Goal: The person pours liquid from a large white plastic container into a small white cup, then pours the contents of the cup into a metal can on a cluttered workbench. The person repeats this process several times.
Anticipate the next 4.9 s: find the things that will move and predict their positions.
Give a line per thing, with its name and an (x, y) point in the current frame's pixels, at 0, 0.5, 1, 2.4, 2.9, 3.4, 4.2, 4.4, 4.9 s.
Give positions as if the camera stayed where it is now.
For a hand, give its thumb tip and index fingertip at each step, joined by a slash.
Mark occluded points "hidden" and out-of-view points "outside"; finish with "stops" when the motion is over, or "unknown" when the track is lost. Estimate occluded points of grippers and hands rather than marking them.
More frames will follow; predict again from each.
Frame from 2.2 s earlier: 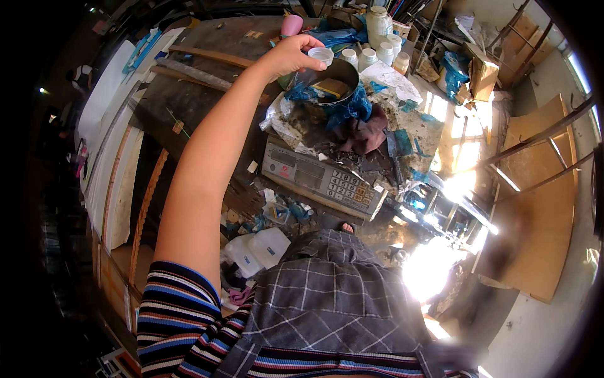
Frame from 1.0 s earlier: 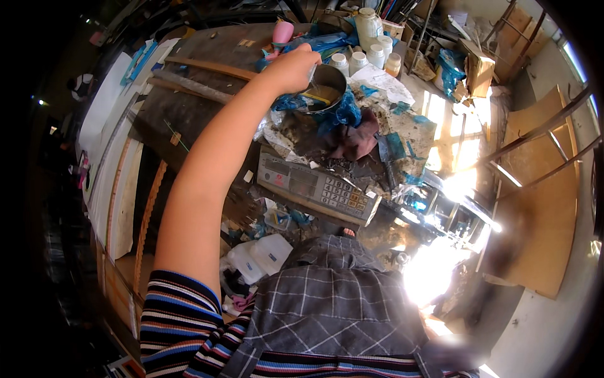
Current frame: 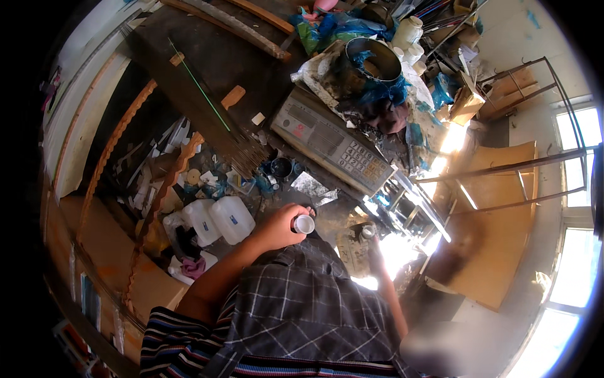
small white cup (container cap): (303, 224) (321, 213) (332, 215) (328, 212) (301, 87) (369, 34) (380, 39) (376, 39) (383, 37)
left hand: (305, 235)/(306, 216) (319, 222)/(323, 204) (329, 222)/(335, 207) (328, 221)/(329, 205) (301, 104)/(305, 78) (362, 43)/(372, 29) (377, 50)/(382, 36) (373, 49)/(378, 36) (367, 42)/(380, 38)
right hand: (369, 245)/(368, 237) (359, 238)/(356, 222) (356, 231)/(354, 225) (367, 236)/(367, 220) (360, 242)/(363, 228) (355, 255)/(358, 245) (359, 253)/(363, 243) (360, 254)/(365, 243) (355, 256)/(359, 246)

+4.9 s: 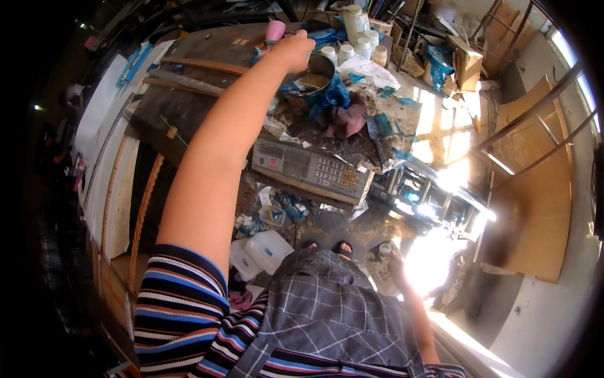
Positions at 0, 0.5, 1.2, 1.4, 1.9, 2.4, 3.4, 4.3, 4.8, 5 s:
small white cup (container cap): (308, 49) (310, 45) (317, 227) (338, 234) (338, 235) (333, 241) (346, 254) (429, 299) (435, 298) (441, 300)
large stained white plastic container: (385, 270) (384, 271) (388, 267) (384, 267) (374, 263) (360, 270) (363, 270) (426, 318) (434, 316) (441, 315)
left hand: (297, 61)/(308, 50) (303, 50)/(311, 36) (319, 237)/(317, 218) (337, 243)/(338, 225) (338, 244)/(337, 225) (340, 247)/(332, 236) (342, 262)/(348, 246) (422, 305)/(434, 295) (436, 302)/(435, 292) (438, 303)/(443, 297)
right hand: (387, 264)/(391, 252) (386, 264)/(390, 251) (388, 254)/(386, 240) (385, 251)/(381, 236) (373, 248)/(368, 232) (354, 256)/(348, 243) (356, 272)/(373, 247) (420, 313)/(434, 302) (431, 313)/(439, 308) (435, 314)/(442, 308)

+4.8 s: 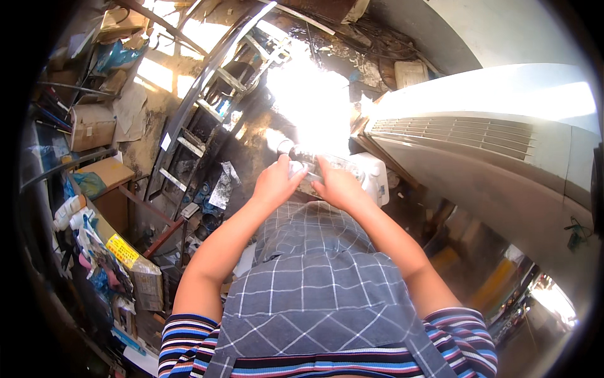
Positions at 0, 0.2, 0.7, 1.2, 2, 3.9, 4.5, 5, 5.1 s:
small white cup (container cap): (296, 170) (301, 164) (308, 133) hidden hidden hidden hidden hidden hidden
large stained white plastic container: (328, 175) (334, 163) (336, 145) (333, 132) (357, 104) hidden hidden hidden hidden
left hand: (302, 172)/(289, 167) (302, 174)/(299, 159) (316, 140)/(303, 129) (320, 120)/(309, 106) (250, 278)/(251, 279) (233, 291)/(234, 289) (154, 291)/(141, 295) stops
right hand: (316, 184)/(322, 159) (318, 180)/(325, 154) (322, 155)/(336, 133) (337, 136)/(351, 118) (355, 115)/(376, 111) (150, 213)/(161, 215) (105, 269)/(100, 258) stops

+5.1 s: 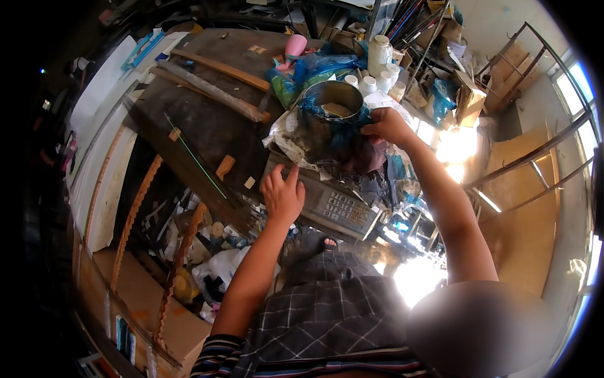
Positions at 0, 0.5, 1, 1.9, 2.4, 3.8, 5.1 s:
metal can with stuck-on rags and paper: (332, 112) (385, 66) (485, 218) (415, 280) stops
small yellow paint roller with blue handle: (319, 110) (319, 110) (319, 110) (319, 110) (319, 110) (425, 279) (424, 279)
left hand: (300, 184)/(297, 166) (299, 183)/(297, 159) (313, 249)/(316, 235) (334, 255)/(334, 244) (352, 246)/(354, 237) (379, 265)/(383, 261) (374, 274)/(379, 271)
right hand: (364, 131)/(373, 130) (419, 101)/(421, 100) (480, 247)/(481, 250) (406, 292)/(408, 296) (408, 280)/(419, 280) (427, 279)/(429, 282) (424, 283)/(426, 283)

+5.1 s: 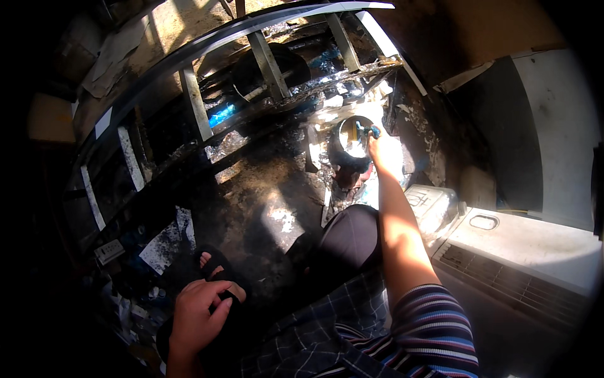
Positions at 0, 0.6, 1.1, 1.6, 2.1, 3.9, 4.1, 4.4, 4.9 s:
left hand: (226, 302)/(227, 286) (227, 303)/(224, 281) (232, 309)/(225, 285) (237, 317)/(229, 287) (237, 319)/(229, 288) unknown

